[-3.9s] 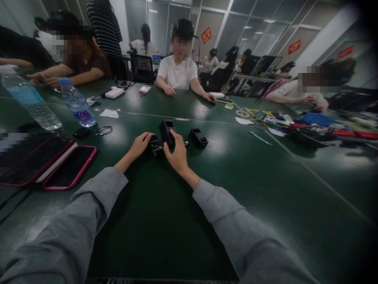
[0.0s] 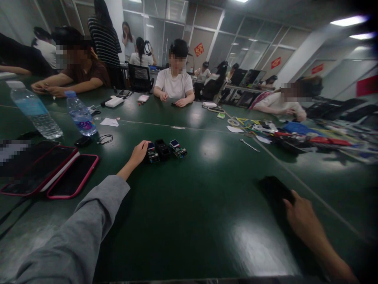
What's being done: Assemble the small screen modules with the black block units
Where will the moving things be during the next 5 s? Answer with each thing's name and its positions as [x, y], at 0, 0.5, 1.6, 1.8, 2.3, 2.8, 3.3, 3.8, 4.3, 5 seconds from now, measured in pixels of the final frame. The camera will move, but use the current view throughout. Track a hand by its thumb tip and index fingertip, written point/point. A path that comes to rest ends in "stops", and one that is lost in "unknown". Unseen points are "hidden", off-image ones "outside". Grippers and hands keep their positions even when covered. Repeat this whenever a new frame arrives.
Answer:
black plastic housing: [276, 192] [315, 210] stops
right hand: [283, 201]/[285, 185] [274, 187]/[290, 172] [181, 155]/[181, 149] [185, 152]/[183, 150] [182, 154]/[181, 148] [185, 151]/[182, 147] [187, 149]/[184, 150] [182, 151]/[184, 148] [180, 153]/[184, 147] [180, 155]/[183, 148]

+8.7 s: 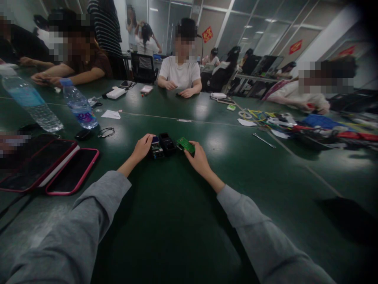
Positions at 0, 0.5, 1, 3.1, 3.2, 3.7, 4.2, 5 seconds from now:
black plastic housing: [167, 144] [167, 144] [167, 144] [167, 144] [167, 144] [167, 144] [173, 150] [176, 149]
black plastic housing: [350, 219] [350, 219] [350, 219] hidden [252, 163] [188, 139] stops
green circuit board with small screen: [185, 145] [185, 146] [188, 145] hidden [254, 160] [188, 137] stops

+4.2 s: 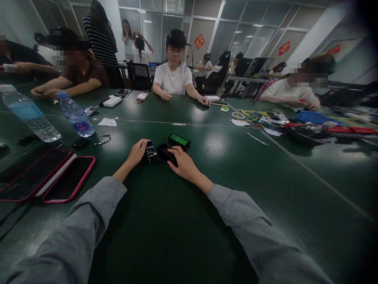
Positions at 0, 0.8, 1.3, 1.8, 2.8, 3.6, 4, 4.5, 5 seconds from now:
right hand: [168, 162]/[168, 151] [180, 149]/[177, 150] [172, 158]/[170, 150] [177, 152]/[175, 148] [175, 153]/[174, 149] stops

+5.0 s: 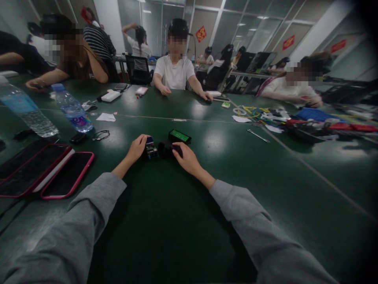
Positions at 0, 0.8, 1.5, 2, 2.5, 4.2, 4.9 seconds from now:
black plastic housing: [168, 148] [167, 148] [167, 148] [167, 149] [167, 148] [172, 155] [251, 173]
right hand: [174, 151]/[173, 145] [173, 151]/[172, 144] [172, 153]/[170, 144] [172, 152]/[171, 144] [172, 153]/[171, 146] [176, 162]/[177, 148] unknown

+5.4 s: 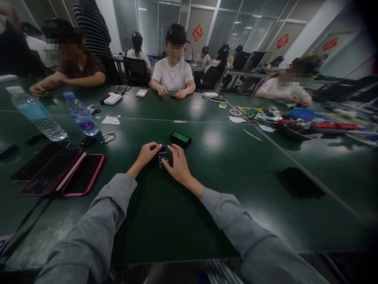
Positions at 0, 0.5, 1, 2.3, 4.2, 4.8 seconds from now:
green circuit board with small screen: [163, 155] [164, 157] [166, 156] [163, 163] [304, 172] [305, 175]
left hand: [160, 145]/[160, 149] [159, 143]/[158, 148] [157, 143]/[155, 149] [158, 143]/[152, 151] [159, 145]/[153, 153] [160, 146]/[154, 153]
right hand: [164, 162]/[168, 148] [161, 166]/[164, 149] [170, 158]/[167, 150] [166, 171]/[162, 157] [298, 177]/[315, 171] [301, 181]/[315, 175]

